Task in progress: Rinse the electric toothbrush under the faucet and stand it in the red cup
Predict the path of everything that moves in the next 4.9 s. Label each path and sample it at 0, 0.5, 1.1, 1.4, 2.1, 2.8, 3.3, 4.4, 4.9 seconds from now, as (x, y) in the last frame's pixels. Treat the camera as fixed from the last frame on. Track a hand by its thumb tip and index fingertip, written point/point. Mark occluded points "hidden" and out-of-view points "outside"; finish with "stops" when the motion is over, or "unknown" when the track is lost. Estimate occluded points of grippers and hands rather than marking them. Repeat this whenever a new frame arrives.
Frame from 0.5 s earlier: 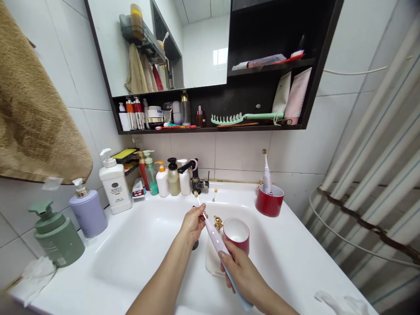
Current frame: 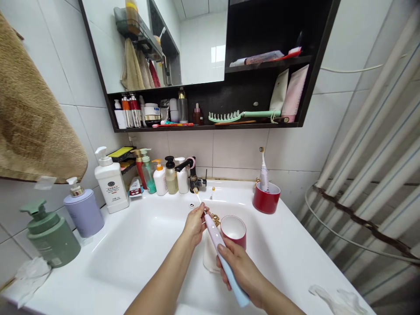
pink-and-blue electric toothbrush: (225, 258) (226, 257) (227, 255) (227, 253) (240, 212) (236, 197) (241, 175) stops
red cup with gold handle: (233, 234) (233, 234) (233, 234) (233, 234) (233, 234) (235, 215) (238, 189) stops
white brush head with yellow bristles: (198, 197) (200, 198) (203, 199) (204, 199) (249, 163) (238, 165) (244, 154) stops
left hand: (205, 202)/(207, 210) (207, 204)/(210, 211) (211, 205)/(213, 212) (212, 205)/(214, 213) (224, 223)/(224, 217) (235, 218)/(233, 214) (238, 189)/(239, 190) (226, 166)/(233, 167) (224, 195)/(235, 227)
right hand: (219, 244)/(212, 240) (220, 244)/(213, 238) (220, 243)/(214, 235) (220, 243)/(216, 231) (238, 204)/(234, 206) (234, 193)/(231, 198) (241, 180)/(241, 175) (261, 172)/(251, 164) (259, 182)/(257, 206)

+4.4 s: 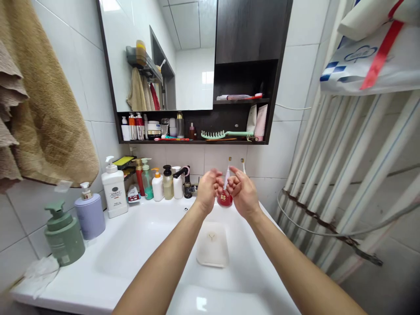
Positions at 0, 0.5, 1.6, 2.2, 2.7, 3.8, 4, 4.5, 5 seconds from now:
patterned lilac electric toothbrush: (244, 171) (244, 171) (238, 200) (213, 215) (205, 232) (199, 238) (199, 241) (201, 243) (212, 227)
red cup with gold handle: (247, 197) (247, 197) (238, 221) (220, 234) (220, 230) stops
white brush head with yellow bristles: (243, 164) (243, 164) (233, 173) (198, 185) (184, 199) (180, 210) (180, 210) (179, 210) hidden
left hand: (215, 169)/(220, 170) (214, 191)/(222, 214) (221, 213)/(219, 210) (211, 206)/(210, 202) (197, 219)/(197, 216) (189, 217)/(188, 219) stops
right hand: (236, 173)/(231, 169) (238, 182)/(237, 200) (242, 227)/(244, 219) (221, 240)/(223, 236) (215, 240)/(211, 234) (204, 252)/(207, 259) (204, 252)/(207, 261) (206, 253)/(208, 263) (214, 237)/(213, 242)

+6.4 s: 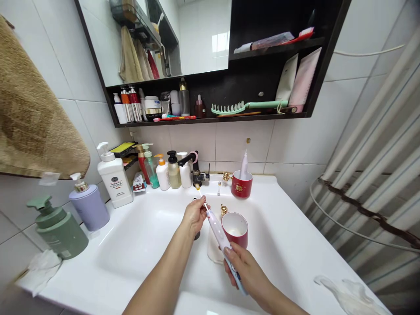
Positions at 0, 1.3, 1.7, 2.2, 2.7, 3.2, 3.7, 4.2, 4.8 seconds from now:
patterned lilac electric toothbrush: (223, 244) (235, 231) (241, 240) (246, 239) (235, 232) (241, 195) (242, 216) (280, 180) (268, 168)
red cup with gold handle: (235, 230) (235, 230) (235, 230) (235, 230) (235, 230) (236, 234) (242, 240) (277, 204) (267, 189)
white brush head with yellow bristles: (200, 192) hidden hidden hidden hidden (242, 162) (246, 182) (287, 150) (270, 146)
right hand: (225, 246)/(225, 259) (232, 245)/(235, 255) (235, 244)/(238, 254) (238, 241)/(245, 252) (235, 247)/(234, 252) (237, 199)/(236, 194) (238, 214)/(235, 214) (274, 181)/(270, 182) (264, 171)/(264, 172)

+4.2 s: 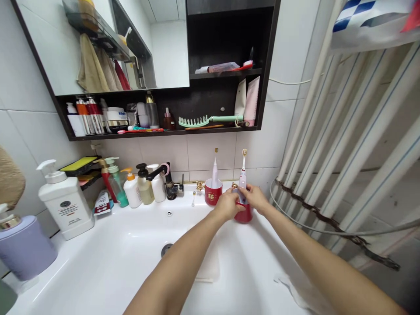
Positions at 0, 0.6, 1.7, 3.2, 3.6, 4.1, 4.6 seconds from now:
pink-and-blue electric toothbrush: (215, 175) (215, 175) (216, 213) (193, 261) (196, 266) (197, 265) (200, 260)
patterned lilac electric toothbrush: (243, 186) (234, 175) stops
red cup with gold handle: (213, 192) (213, 192) (206, 246) (206, 238) stops
red cup with gold handle: (242, 209) (234, 195) stops
white brush head with yellow bristles: (216, 155) (216, 155) (227, 168) (168, 210) (168, 210) (170, 210) (174, 208)
white brush head with yellow bristles: (244, 159) (233, 156) stops
left hand: (244, 210)/(240, 206) (225, 192)/(227, 185) (196, 234)/(199, 225) (174, 217)/(177, 221) (174, 216)/(177, 222) (175, 217)/(179, 219) (179, 213)/(182, 216)
right hand: (238, 187)/(236, 189) (231, 178)/(232, 178) (210, 215)/(210, 212) (184, 255)/(184, 260) (185, 256)/(182, 260) (186, 258)/(185, 263) (191, 252)/(190, 259)

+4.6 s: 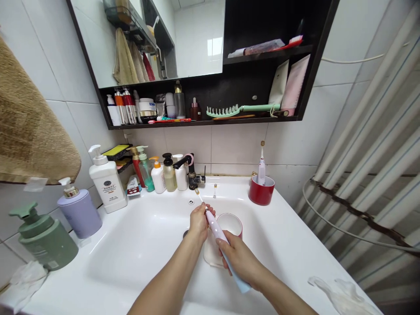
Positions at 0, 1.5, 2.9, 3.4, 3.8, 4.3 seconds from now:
pink-and-blue electric toothbrush: (226, 249) (231, 245) (222, 264) (224, 260) stops
white brush head with yellow bristles: (199, 197) (210, 188) stops
white brush head with yellow bristles: (215, 190) (206, 185) (194, 196) (199, 197) stops
left hand: (204, 201)/(208, 204) (210, 193)/(208, 195) (201, 202)/(201, 208) (205, 203)/(209, 211) stops
right hand: (219, 239)/(218, 245) (224, 236)/(217, 230) (214, 244)/(213, 254) (216, 242)/(209, 241) (217, 241)/(212, 245) (216, 243)/(212, 243)

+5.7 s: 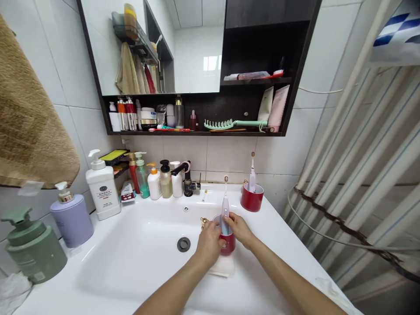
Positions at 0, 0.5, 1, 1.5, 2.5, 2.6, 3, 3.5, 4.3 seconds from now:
pink-and-blue electric toothbrush: (225, 217) (227, 176) stops
patterned lilac electric toothbrush: (252, 180) (252, 180) (252, 180) (252, 180) (252, 180) (252, 180) (261, 192) (233, 216) (213, 238)
red cup with gold handle: (225, 238) (231, 193) (232, 190) (229, 192) stops
red cup with gold handle: (251, 198) (251, 198) (251, 198) (251, 198) (251, 198) (251, 198) (253, 211) (225, 243) (221, 231)
white brush head with yellow bristles: (253, 160) (253, 160) (253, 160) (253, 160) (253, 160) (253, 160) (265, 167) (238, 176) (191, 193)
white brush head with yellow bristles: (226, 186) (225, 156) stops
left hand: (222, 241)/(227, 240) (230, 196)/(233, 195) (230, 193)/(230, 187) (240, 185)/(218, 160) (209, 214)/(216, 238) (209, 218)/(215, 241) (213, 223)/(215, 235) (234, 219)/(232, 208) (199, 202)/(202, 204)
right hand: (224, 214)/(220, 215) (236, 194)/(237, 186) (237, 193)/(237, 185) (241, 185)/(253, 161) (250, 189)/(252, 194) (254, 191)/(256, 190) (256, 209)/(257, 210) (227, 239)/(223, 235) (216, 239)/(210, 237)

